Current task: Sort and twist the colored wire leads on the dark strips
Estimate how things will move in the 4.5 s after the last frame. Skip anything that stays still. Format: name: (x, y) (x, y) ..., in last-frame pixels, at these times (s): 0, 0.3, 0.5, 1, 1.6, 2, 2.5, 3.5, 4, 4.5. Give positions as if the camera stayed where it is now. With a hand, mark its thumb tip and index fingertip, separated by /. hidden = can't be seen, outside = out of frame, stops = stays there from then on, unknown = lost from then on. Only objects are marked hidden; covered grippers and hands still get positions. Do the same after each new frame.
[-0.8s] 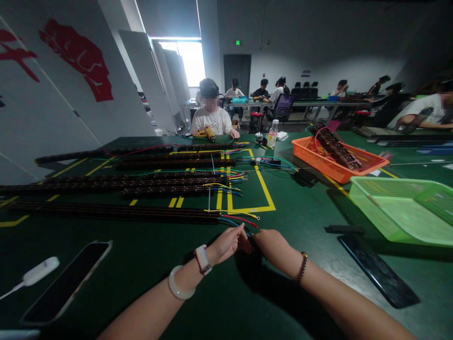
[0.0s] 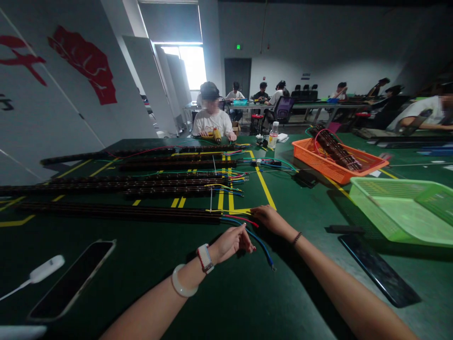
bunch of colored wire leads: (249, 235) (250, 234) (249, 234) (239, 226) (237, 229) (243, 230) (240, 228) (244, 229) stops
yellow wire lead: (239, 211) (238, 216) (237, 217) (231, 216) (227, 219) (230, 220) (227, 218) (234, 212) stops
left hand: (245, 223)/(248, 240) (245, 223)/(249, 240) (246, 223)/(250, 240) (241, 219)/(251, 225) (241, 220)/(244, 223) (241, 220)/(248, 221) (241, 221)/(244, 224) stops
right hand: (255, 213)/(250, 212) (245, 220)/(244, 223) (244, 225)/(248, 231) (245, 224)/(246, 225) (243, 238)/(237, 227) (251, 242)/(253, 242) (247, 242)/(244, 235) (251, 210)/(249, 210) (251, 228)/(251, 224) (246, 235)/(250, 233)

